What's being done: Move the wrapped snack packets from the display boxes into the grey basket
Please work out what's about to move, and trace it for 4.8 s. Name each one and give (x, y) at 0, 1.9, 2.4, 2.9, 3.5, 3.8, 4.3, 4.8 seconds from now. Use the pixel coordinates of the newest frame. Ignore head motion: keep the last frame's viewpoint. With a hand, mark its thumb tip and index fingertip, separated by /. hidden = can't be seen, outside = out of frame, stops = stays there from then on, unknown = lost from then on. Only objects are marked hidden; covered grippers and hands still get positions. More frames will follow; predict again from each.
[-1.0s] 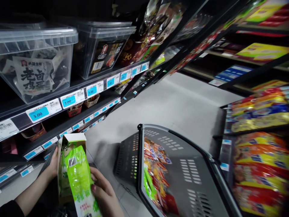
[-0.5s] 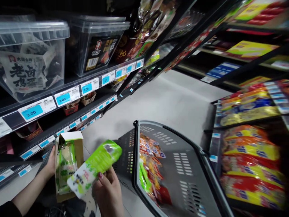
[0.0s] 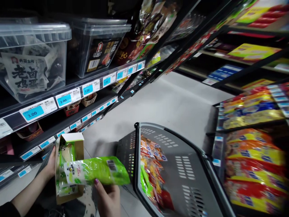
green and white cardboard display box: (70, 164) (69, 167) (66, 169) (68, 167) (71, 165) (71, 167) (71, 168) (70, 169)
green snack packet: (96, 172) (113, 170) (149, 171) (146, 175) (142, 180) stops
green snack packet: (67, 157) (67, 166) (64, 168) (67, 165) (68, 161) (67, 161) (77, 163) (73, 164)
right hand: (97, 178)/(99, 174) (108, 186)/(110, 176) (144, 182)/(146, 178) unknown

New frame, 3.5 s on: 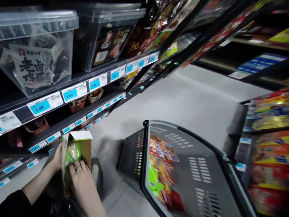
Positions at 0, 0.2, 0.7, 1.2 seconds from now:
green snack packet: (74, 156) (73, 156) (83, 158) (79, 158)
right hand: (72, 173)/(69, 169) (68, 173)/(67, 170) (98, 151)/(92, 152) (85, 154)/(88, 161)

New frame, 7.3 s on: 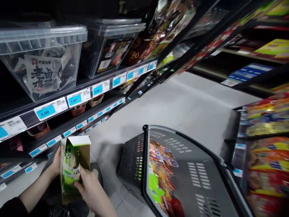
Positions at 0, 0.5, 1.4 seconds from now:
green snack packet: (71, 172) (96, 182) (97, 182)
right hand: (76, 182)/(72, 174) (103, 176)/(101, 161) (103, 175)/(100, 162)

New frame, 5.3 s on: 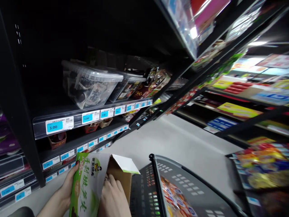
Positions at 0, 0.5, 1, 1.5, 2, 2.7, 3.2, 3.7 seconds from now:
green and white cardboard display box: (102, 184) (96, 189) (96, 195) (99, 201) (89, 188) (91, 190) (87, 189) (85, 187)
green snack packet: hidden hidden (95, 204) (99, 216) outside outside outside outside
green snack packet: hidden hidden hidden hidden (87, 191) (86, 193) (83, 192) (81, 190)
left hand: (81, 163)/(92, 166) (79, 158)/(90, 167) (77, 159)/(89, 164) (79, 164)/(89, 169) (76, 158)/(86, 162) (74, 159)/(84, 163) (72, 159)/(81, 163) (72, 159)/(77, 167)

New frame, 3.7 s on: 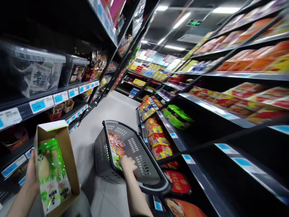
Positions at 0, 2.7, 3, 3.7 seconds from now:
green and white cardboard display box: (56, 169) (54, 161) (56, 163) (56, 164)
green snack packet: (53, 174) hidden (70, 185) (70, 181)
left hand: (39, 152)/(45, 157) (32, 150)/(47, 145) (35, 150)/(49, 147) (36, 150)/(50, 146)

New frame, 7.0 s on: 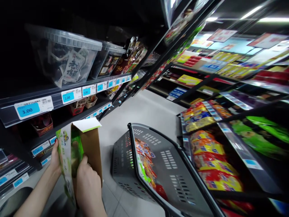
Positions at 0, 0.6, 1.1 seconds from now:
green and white cardboard display box: (80, 160) (77, 155) (77, 154)
green snack packet: (77, 154) (77, 155) (95, 194)
right hand: (86, 170)/(81, 162) (89, 158)/(84, 153) (113, 187)/(103, 189)

